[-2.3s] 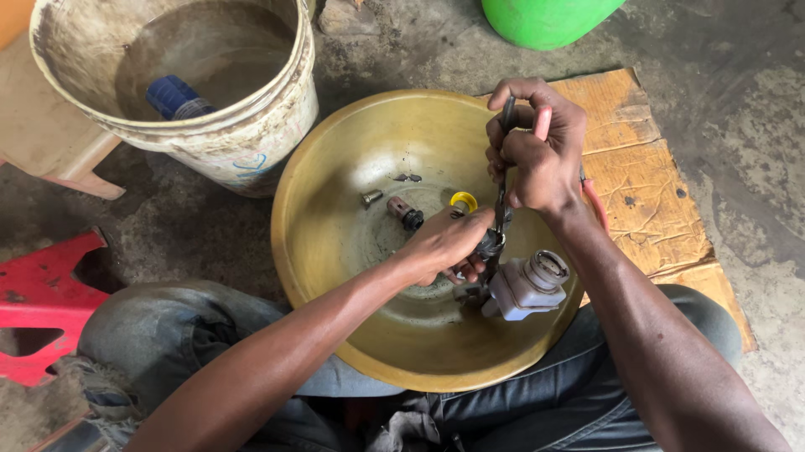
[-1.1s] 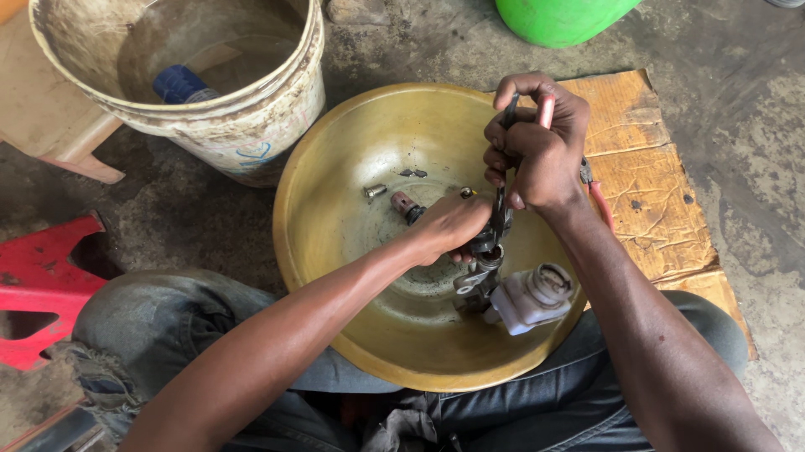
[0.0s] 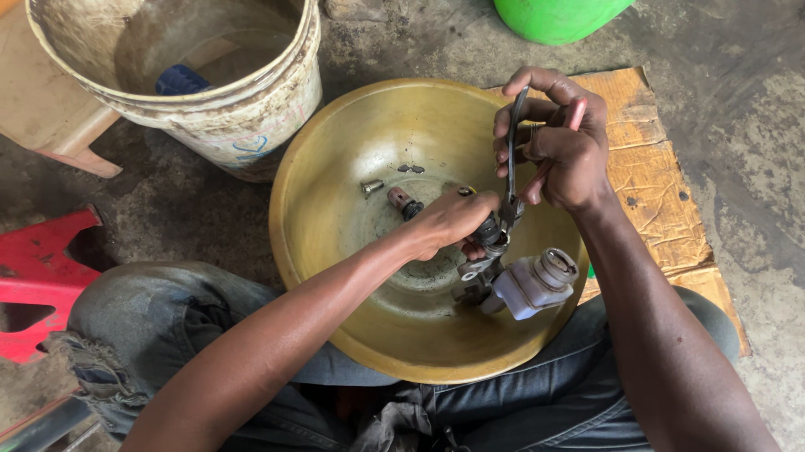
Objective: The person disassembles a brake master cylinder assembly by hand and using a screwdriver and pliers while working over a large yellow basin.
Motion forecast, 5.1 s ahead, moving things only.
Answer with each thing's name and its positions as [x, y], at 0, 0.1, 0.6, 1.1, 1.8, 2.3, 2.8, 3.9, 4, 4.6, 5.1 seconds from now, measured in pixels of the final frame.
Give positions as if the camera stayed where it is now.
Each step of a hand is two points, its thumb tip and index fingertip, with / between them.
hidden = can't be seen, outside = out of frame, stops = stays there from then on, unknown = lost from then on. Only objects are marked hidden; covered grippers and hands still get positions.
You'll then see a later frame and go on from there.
brake master cylinder with plastic reservoir: [506, 281] [506, 283] [501, 279] [504, 282] [503, 284] [501, 286] [493, 292] [464, 298] [463, 300] [456, 300] [453, 306]
circlip pliers with one red and one black handle: [518, 169] [516, 169] [512, 167] [510, 168] [509, 178] [511, 181] [511, 186] [475, 186] [469, 188] [460, 201] [460, 199]
push rod with black rubber boot: [487, 231] [488, 232] [481, 227] [488, 232] [489, 233] [489, 235] [482, 240] [446, 245] [442, 247] [431, 245] [427, 246]
left hand: [494, 202]/[493, 228] [505, 201]/[497, 231] [488, 196]/[491, 220] [501, 193]/[497, 221] [500, 205]/[499, 224] [496, 192]/[494, 223] [497, 214]/[492, 233] [448, 211]/[448, 227] [453, 216]/[452, 218] [449, 206]/[445, 227] [461, 217]/[455, 235]
right hand: [540, 150]/[511, 89] [533, 148]/[508, 92] [532, 162]/[505, 82] [530, 151]/[492, 78] [524, 170]/[493, 102] [529, 164]/[504, 112] [526, 162]/[510, 129] [493, 174]/[475, 99] [487, 179]/[469, 108] [470, 177]/[453, 137] [472, 176]/[464, 134]

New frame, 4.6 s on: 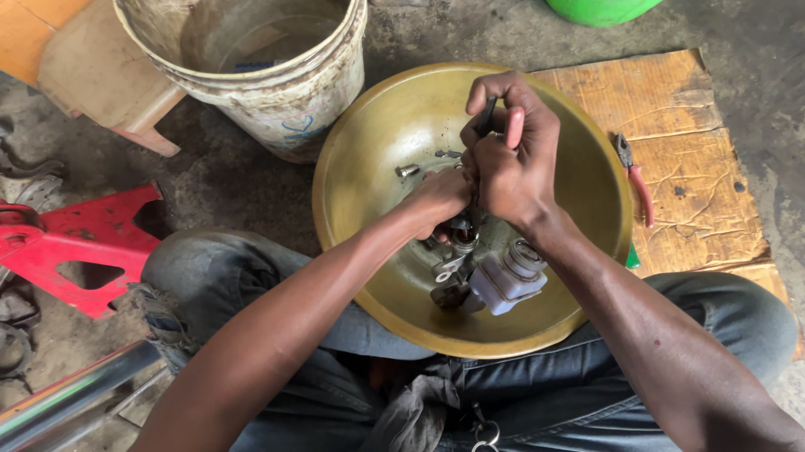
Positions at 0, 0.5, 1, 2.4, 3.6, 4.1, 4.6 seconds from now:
brake master cylinder with plastic reservoir: [483, 276] [479, 282] [479, 282] [478, 259] [469, 263] [464, 262] [442, 257]
circlip pliers with one red and one black handle: [485, 169] [485, 168] [484, 167] [519, 200] [493, 184] [489, 183] [485, 193]
push rod with black rubber boot: [459, 222] [455, 223] [454, 223] [443, 199] [438, 232] [434, 229] [443, 210]
left hand: [477, 184]/[473, 205] [488, 195]/[482, 213] [489, 200]/[497, 225] [458, 226]/[447, 190] [458, 216]/[449, 202] [462, 219]/[463, 227] [469, 167]/[475, 195]
right hand: [496, 147]/[479, 107] [498, 146]/[490, 104] [498, 152]/[491, 108] [477, 186]/[469, 184] [482, 186]/[457, 173] [478, 186]/[457, 173] [475, 197]/[471, 196]

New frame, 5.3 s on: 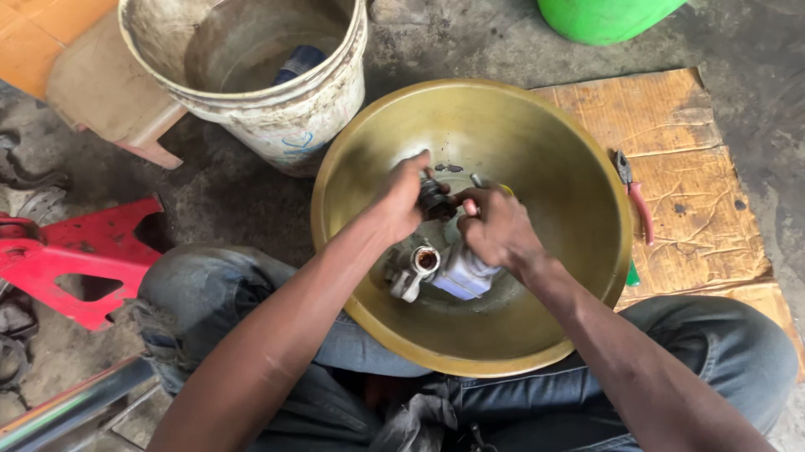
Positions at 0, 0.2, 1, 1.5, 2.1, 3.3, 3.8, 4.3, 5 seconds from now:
brake master cylinder with plastic reservoir: [443, 266] [446, 245] stops
circlip pliers with one red and one black handle: [484, 210] [484, 207] [500, 204] [488, 190] [500, 175] [502, 190] [496, 190] [500, 206] [494, 214]
push rod with black rubber boot: [434, 197] [428, 192] [437, 177] [438, 171] [440, 171] [438, 195] [432, 181] [432, 182] [445, 194]
left hand: [425, 153]/[434, 170] [422, 161]/[427, 173] [422, 154]/[432, 161] [420, 148]/[430, 158] [441, 161]/[430, 162] [445, 189]/[427, 180] [450, 198]/[435, 188] [447, 201]/[433, 187] [448, 209]/[438, 188]
right hand: [467, 211]/[460, 196] [471, 217]/[463, 206] [451, 210]/[466, 193] [442, 195]/[458, 168] [463, 177]/[473, 172] [458, 200]/[472, 197] [460, 193]/[475, 200] [456, 203]/[479, 210] [465, 190]/[476, 212]

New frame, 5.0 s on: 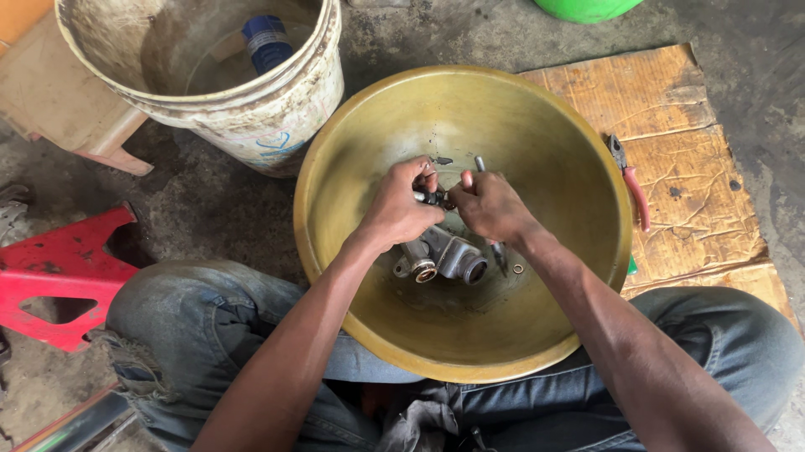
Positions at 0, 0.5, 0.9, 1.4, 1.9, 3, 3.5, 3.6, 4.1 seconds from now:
brake master cylinder with plastic reservoir: [438, 252] [438, 252] [438, 252] [438, 252] [438, 252] [438, 252] [438, 252] [438, 252] [462, 228]
circlip pliers with one red and one black handle: [487, 216] [481, 194] [474, 194] [486, 232] [479, 237] [486, 225] [517, 224] [499, 249] [499, 249]
push rod with black rubber boot: [434, 198] [434, 201] [435, 208] [431, 209] [435, 208] [429, 198] [406, 163] stops
left hand: [438, 214]/[426, 192] [435, 214]/[424, 198] [429, 224]/[422, 207] [436, 225]/[428, 201] [433, 211]/[428, 201] [427, 187]/[413, 168] [414, 184]/[389, 139] [408, 232]/[444, 190] [433, 263]/[444, 228]
right hand: [455, 192]/[468, 214] [450, 207]/[465, 204] [447, 220]/[458, 198] [449, 209]/[468, 226] [447, 198]/[451, 212] [457, 202]/[450, 196] [465, 197]/[483, 157] [464, 192]/[503, 137] [468, 196]/[519, 144]

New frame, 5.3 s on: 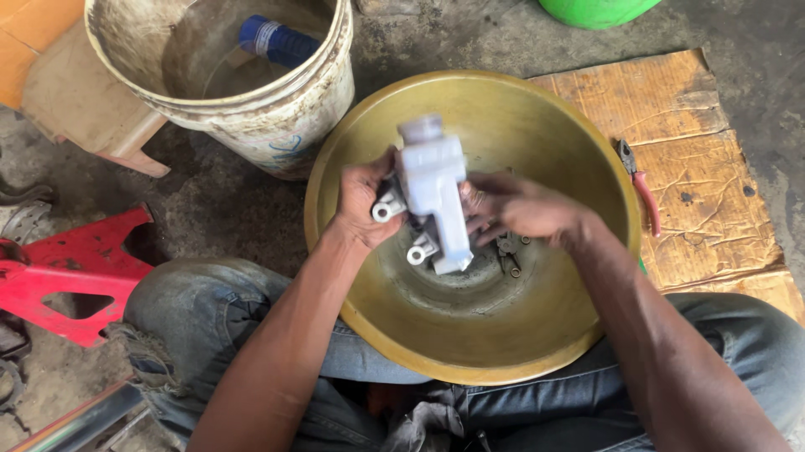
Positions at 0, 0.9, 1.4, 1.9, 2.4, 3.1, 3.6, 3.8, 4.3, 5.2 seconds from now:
left hand: [388, 146]/[418, 150] [365, 138]/[450, 162] [391, 134]/[432, 156] [392, 136]/[431, 157] [396, 137]/[436, 156] [389, 134]/[432, 158] [389, 131]/[433, 160] [389, 134]/[435, 159] [391, 136]/[431, 159] [386, 132]/[426, 155]
right hand: [468, 189]/[457, 187] [454, 191]/[456, 163] [445, 203]/[459, 148] [443, 206]/[455, 144] [445, 205]/[455, 138] [443, 201]/[459, 146] [447, 201]/[460, 146] [445, 203]/[454, 147] [443, 209]/[454, 152] [437, 225]/[441, 216]

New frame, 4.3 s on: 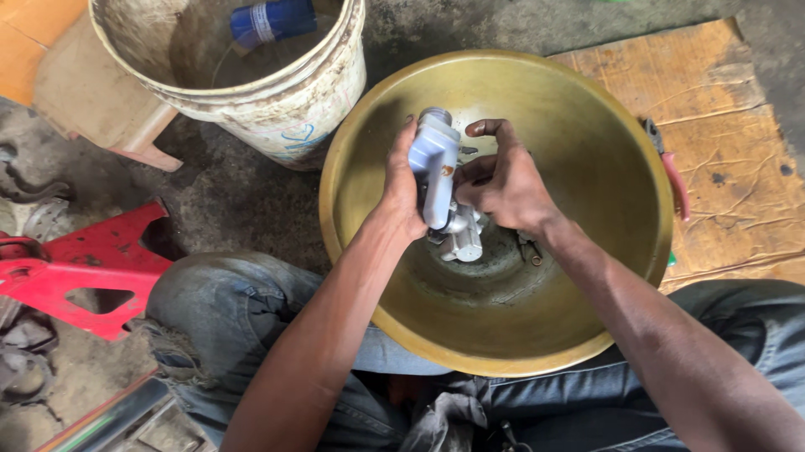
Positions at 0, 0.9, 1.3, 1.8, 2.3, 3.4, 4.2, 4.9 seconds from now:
brake master cylinder with plastic reservoir: [444, 186] [441, 181] [438, 178] [440, 184] [441, 186] [433, 175] stops
green-handled screwdriver: [672, 259] [672, 259] [672, 259] [672, 259] [672, 259] hidden [551, 162] [552, 186]
left hand: [407, 117]/[449, 140] [402, 113]/[443, 136] [394, 115]/[441, 133] [403, 122]/[443, 142] [403, 120]/[443, 142] [397, 106]/[436, 125] [404, 109]/[441, 138] [413, 114]/[438, 135]
right hand: [462, 193]/[473, 132] [456, 209]/[460, 200] [475, 192]/[467, 180] [458, 206]/[475, 184] [459, 207]/[472, 168] [650, 172]/[660, 173] [528, 182]/[525, 170] [493, 203]/[513, 191]

